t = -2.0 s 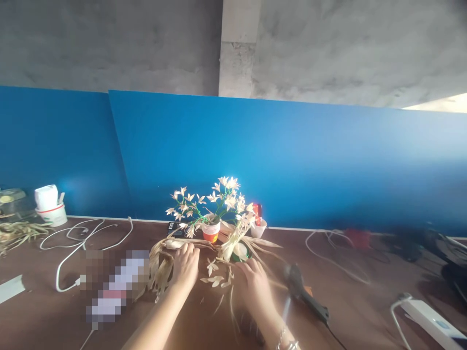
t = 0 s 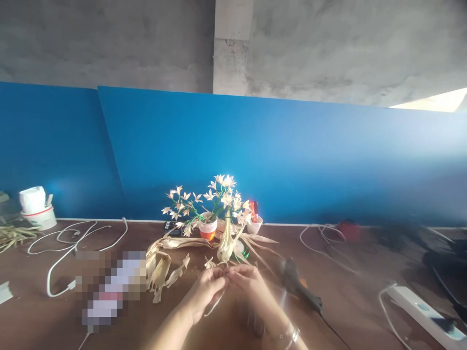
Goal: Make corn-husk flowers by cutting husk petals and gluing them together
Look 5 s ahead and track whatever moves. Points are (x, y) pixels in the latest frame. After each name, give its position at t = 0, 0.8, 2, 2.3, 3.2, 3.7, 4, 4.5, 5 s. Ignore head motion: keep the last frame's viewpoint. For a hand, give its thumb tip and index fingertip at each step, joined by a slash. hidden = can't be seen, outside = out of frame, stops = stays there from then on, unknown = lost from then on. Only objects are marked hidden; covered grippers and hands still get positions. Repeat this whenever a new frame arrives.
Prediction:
black hot glue gun: (297, 284) (297, 284) (238, 281) (238, 283) (238, 282) (237, 282) (244, 278) (281, 285) (286, 295)
corn-husk flower stem: (221, 277) (227, 272) (218, 267) (218, 269) (217, 268) (218, 268) (218, 266) (204, 251) (201, 249)
left hand: (233, 275)/(231, 282) (232, 282)/(234, 286) (216, 267)/(219, 279) (219, 268)/(221, 278) (219, 268)/(221, 282) (219, 267)/(221, 281) (217, 271)/(221, 278) (206, 254)/(209, 258) (203, 253)/(206, 259)
right hand: (228, 270)/(226, 278) (233, 267)/(236, 276) (229, 290)/(229, 280) (227, 289)/(227, 288) (226, 288)/(227, 291) (227, 288)/(228, 289) (232, 286)/(231, 287) (292, 304)/(279, 283) (225, 277)/(221, 284)

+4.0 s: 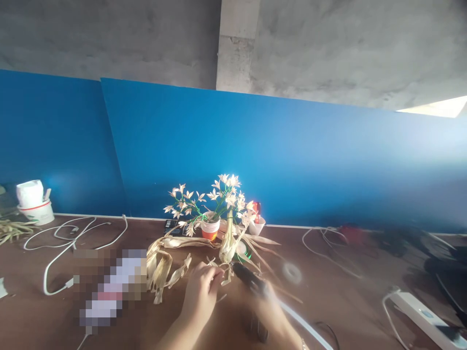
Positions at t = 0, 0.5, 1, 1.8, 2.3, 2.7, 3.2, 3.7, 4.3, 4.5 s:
black hot glue gun: (250, 281) (284, 288) (292, 299) stops
corn-husk flower stem: (220, 267) (207, 251) (204, 250) (205, 251) (206, 251) (210, 261) stops
small corn-husk petal: hidden hidden hidden (218, 267) (216, 266) (213, 259) stops
left hand: (220, 272)/(223, 279) (209, 255)/(211, 259) (206, 254)/(208, 259) (207, 255)/(209, 259) (207, 256)/(209, 261) (212, 261)/(213, 272) (215, 262)/(216, 274) (216, 260)/(216, 267) stops
right hand: (236, 288)/(234, 289) (295, 307)/(282, 286) (228, 279)/(223, 286) (225, 271)/(219, 273) (223, 276)/(217, 275) (222, 262)/(212, 262) (221, 266)/(215, 264) (220, 265)/(216, 261) (219, 261)/(219, 266) (219, 259)/(220, 262)

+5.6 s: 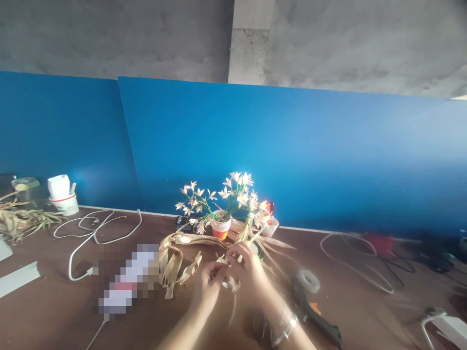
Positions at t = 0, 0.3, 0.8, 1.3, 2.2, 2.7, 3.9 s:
right hand: (233, 259)/(228, 260) (233, 259)/(228, 260) (232, 258)/(227, 255) (233, 258)/(228, 250) (230, 262)/(225, 252) (228, 256)/(226, 259) (229, 259)/(228, 260)

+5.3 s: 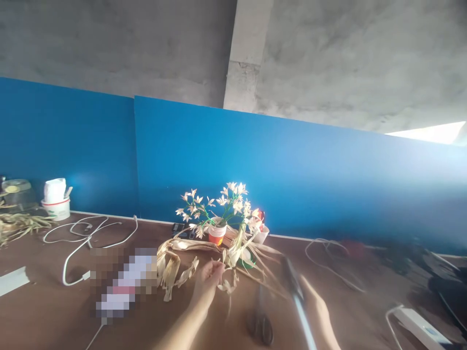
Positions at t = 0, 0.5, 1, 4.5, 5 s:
black hot glue gun: (293, 282) (251, 254) (251, 255) hidden (247, 279)
corn-husk flower stem: (223, 258) (224, 266) (227, 267) (219, 257) (218, 264)
left hand: (226, 264)/(225, 270) (231, 267)/(229, 277) (239, 270)/(235, 284) (221, 264)/(220, 269) (217, 270)/(219, 277)
right hand: (286, 290)/(284, 280) (233, 267)/(236, 269) (231, 268)/(234, 270) unknown

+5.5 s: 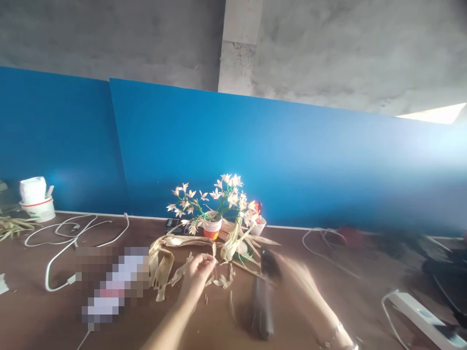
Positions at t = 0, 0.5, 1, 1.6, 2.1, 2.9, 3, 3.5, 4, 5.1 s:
black hot glue gun: (271, 267) (285, 295) (292, 296) stops
small corn-husk petal: hidden hidden (212, 275) (219, 259) (217, 255) (217, 258) (217, 259) (219, 253) (220, 253) hidden
left hand: (214, 261)/(215, 266) (211, 257)/(210, 261) (209, 256)/(207, 260) (213, 260)/(212, 265) (213, 261)/(213, 266) stops
right hand: (276, 274)/(270, 266) (283, 298)/(273, 286) (214, 280)/(213, 279) (223, 258)/(221, 252) (221, 263)/(215, 263) (222, 257)/(220, 264) (223, 257)/(221, 261) stops

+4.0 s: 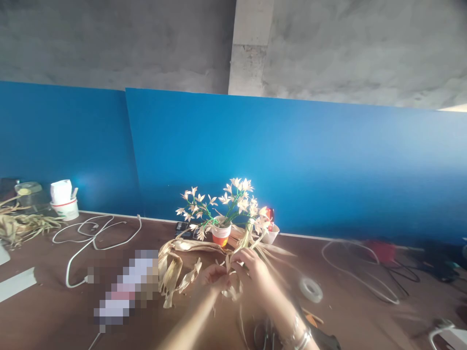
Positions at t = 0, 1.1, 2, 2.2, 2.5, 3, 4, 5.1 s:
left hand: (232, 273)/(231, 276) (230, 271)/(229, 281) (223, 269)/(223, 277) (220, 269)/(221, 276) (221, 272)/(225, 276) (227, 273)/(228, 280) (233, 275)/(230, 282) (235, 276)/(234, 282)
right hand: (236, 264)/(233, 270) (234, 264)/(231, 270) (236, 260)/(235, 270) (231, 262)/(232, 275) (227, 261)/(231, 278) (232, 265)/(235, 280) (236, 267)/(239, 280) (235, 271)/(235, 282)

